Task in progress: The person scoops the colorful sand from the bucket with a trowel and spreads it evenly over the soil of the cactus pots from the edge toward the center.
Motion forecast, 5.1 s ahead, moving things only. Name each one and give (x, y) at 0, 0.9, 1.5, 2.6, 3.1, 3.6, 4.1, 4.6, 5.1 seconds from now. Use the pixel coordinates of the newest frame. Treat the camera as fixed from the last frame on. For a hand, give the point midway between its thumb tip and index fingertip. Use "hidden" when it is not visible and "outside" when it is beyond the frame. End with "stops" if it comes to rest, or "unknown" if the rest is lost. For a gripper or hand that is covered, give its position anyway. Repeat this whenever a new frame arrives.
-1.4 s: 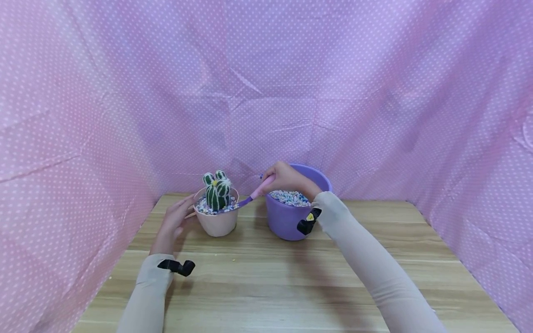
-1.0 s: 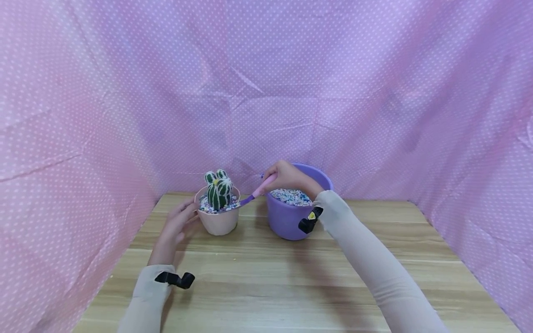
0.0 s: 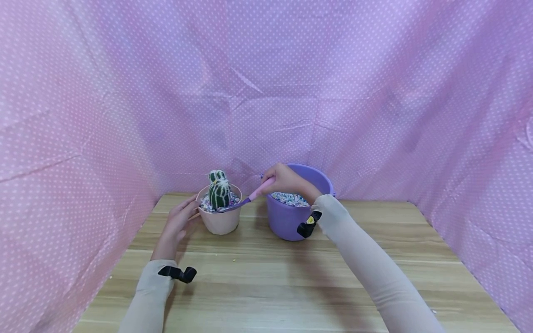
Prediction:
purple trowel with pink handle: (249, 199) (250, 196) (250, 197) (249, 198) (253, 196) (280, 183) (311, 180) (323, 181) (318, 181)
left hand: (194, 199) (195, 196) (194, 195) (195, 195) (195, 194) (180, 189) (233, 173) (264, 186) (267, 190)
right hand: (257, 194) (259, 192) (259, 192) (259, 194) (265, 191) (293, 179) (322, 173) (329, 171) (324, 169)

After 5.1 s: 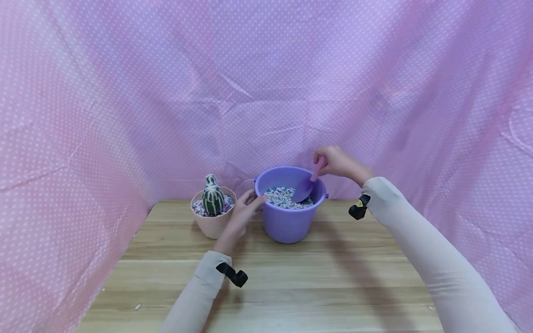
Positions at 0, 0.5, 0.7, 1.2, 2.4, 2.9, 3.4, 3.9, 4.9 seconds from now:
purple trowel with pink handle: (311, 182) (307, 183) (305, 184) (302, 188) (306, 192) (303, 192) stops
right hand: (315, 170) (314, 175) (310, 178) (307, 183) (314, 187) (311, 186) (312, 181) (311, 184) (310, 185)

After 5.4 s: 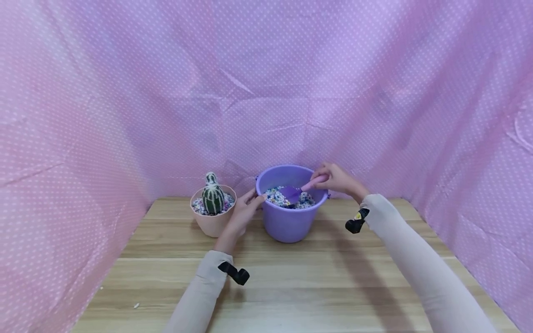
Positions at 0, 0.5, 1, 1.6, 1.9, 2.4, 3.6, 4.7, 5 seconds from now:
purple trowel with pink handle: (301, 190) (303, 186) (307, 183) (309, 177) (310, 175) (287, 177) (251, 181) stops
left hand: (260, 192) (260, 190) (259, 189) (260, 189) (256, 199) (197, 207) (191, 195) (191, 196) (190, 200)
right hand: (312, 185) (316, 182) (320, 180) (325, 172) (324, 170) (301, 171) (262, 172) (258, 175) (259, 175)

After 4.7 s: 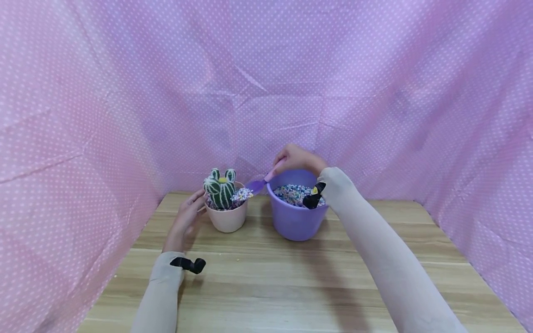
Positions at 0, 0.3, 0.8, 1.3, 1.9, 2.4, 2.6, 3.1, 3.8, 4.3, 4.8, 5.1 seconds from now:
purple trowel with pink handle: (263, 181) (265, 182) (264, 182) (264, 178) (263, 178) (264, 177) (264, 177) (264, 178) (264, 175) (262, 173) (262, 169) (266, 169)
right hand: (271, 174) (271, 173) (272, 174) (271, 170) (271, 169) (272, 167) (271, 167) (270, 167) (270, 164) (266, 162) (268, 161) (275, 161)

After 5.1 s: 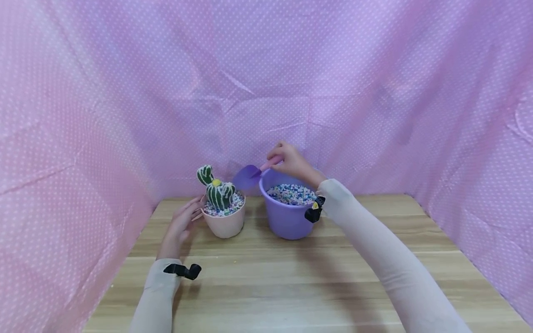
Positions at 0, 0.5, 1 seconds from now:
purple trowel with pink handle: (258, 171) (284, 164) hidden
right hand: (267, 162) (298, 158) unknown

